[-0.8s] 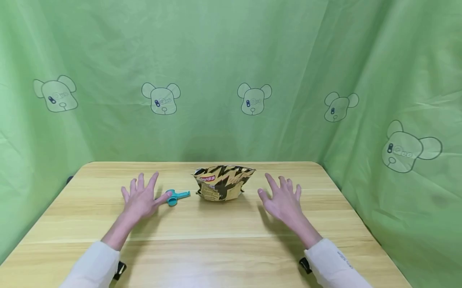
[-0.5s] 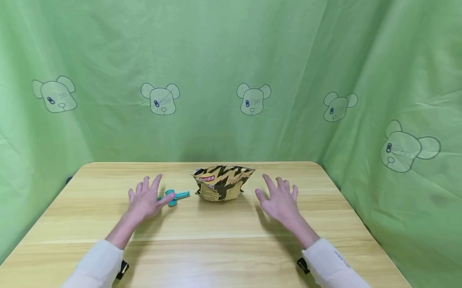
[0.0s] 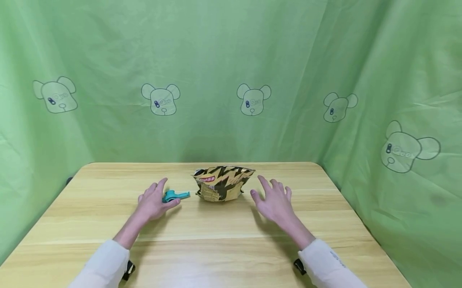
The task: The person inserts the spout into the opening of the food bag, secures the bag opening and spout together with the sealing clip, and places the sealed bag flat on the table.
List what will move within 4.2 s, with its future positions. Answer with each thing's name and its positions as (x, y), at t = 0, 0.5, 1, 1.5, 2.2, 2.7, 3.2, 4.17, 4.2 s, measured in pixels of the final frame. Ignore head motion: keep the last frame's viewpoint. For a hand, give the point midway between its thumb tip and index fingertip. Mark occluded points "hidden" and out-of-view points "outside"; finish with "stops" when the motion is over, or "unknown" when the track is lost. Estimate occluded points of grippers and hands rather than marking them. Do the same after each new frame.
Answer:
teal capped spout: (170, 195) (170, 195) (170, 195) (172, 197) (177, 201) (188, 205) (201, 206) (211, 207) (211, 207)
teal sealing clip: (175, 197) (175, 197) (175, 197) (177, 197) (182, 201) (193, 206) (207, 206) (215, 205) (215, 205)
left hand: (185, 188) (186, 189) (187, 192) (187, 194) (191, 199) (202, 203) (216, 204) (224, 204) (224, 204)

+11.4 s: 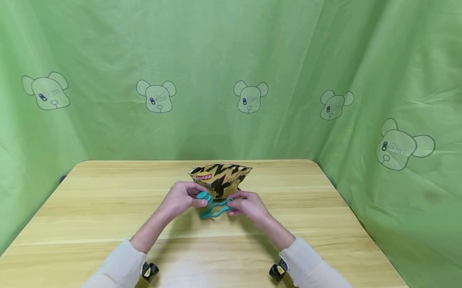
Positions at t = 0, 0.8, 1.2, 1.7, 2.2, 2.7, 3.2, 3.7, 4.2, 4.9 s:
teal sealing clip: (217, 210) (219, 214) (218, 217) stops
right hand: (239, 200) (242, 204) (242, 206) (243, 206) (244, 208) (245, 202) (240, 190) (233, 180) (229, 158) (228, 158)

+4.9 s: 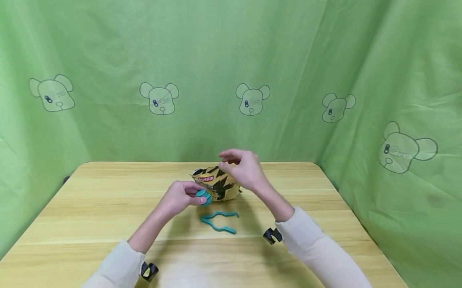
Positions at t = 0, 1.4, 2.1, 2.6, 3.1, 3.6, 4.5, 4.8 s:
teal capped spout: (204, 196) (200, 194) (188, 170) (190, 164) (195, 166) stops
left hand: (219, 195) (214, 190) (202, 166) (204, 159) (209, 163) stops

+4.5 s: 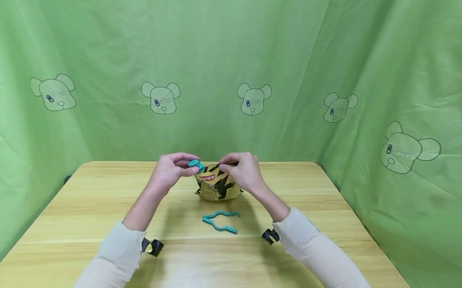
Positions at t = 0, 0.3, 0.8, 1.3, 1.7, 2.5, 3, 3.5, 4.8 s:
left hand: (211, 164) (211, 164) (212, 165) (212, 165) (212, 167) (214, 168) (214, 169) (214, 170) (209, 187)

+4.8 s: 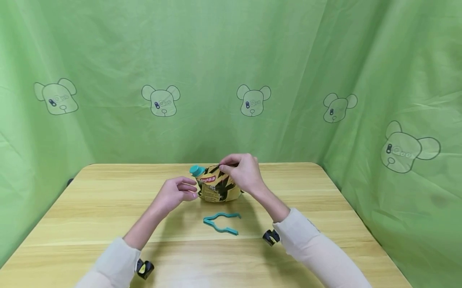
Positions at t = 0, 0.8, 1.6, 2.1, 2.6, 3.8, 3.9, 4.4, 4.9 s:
teal sealing clip: (221, 222) (221, 222) (221, 223) (221, 223) (222, 222) (196, 201) (192, 199) (179, 191) (174, 184)
left hand: (209, 188) (227, 214) (227, 224) (226, 225) (225, 225) (199, 204) (195, 202) (184, 194) (179, 187)

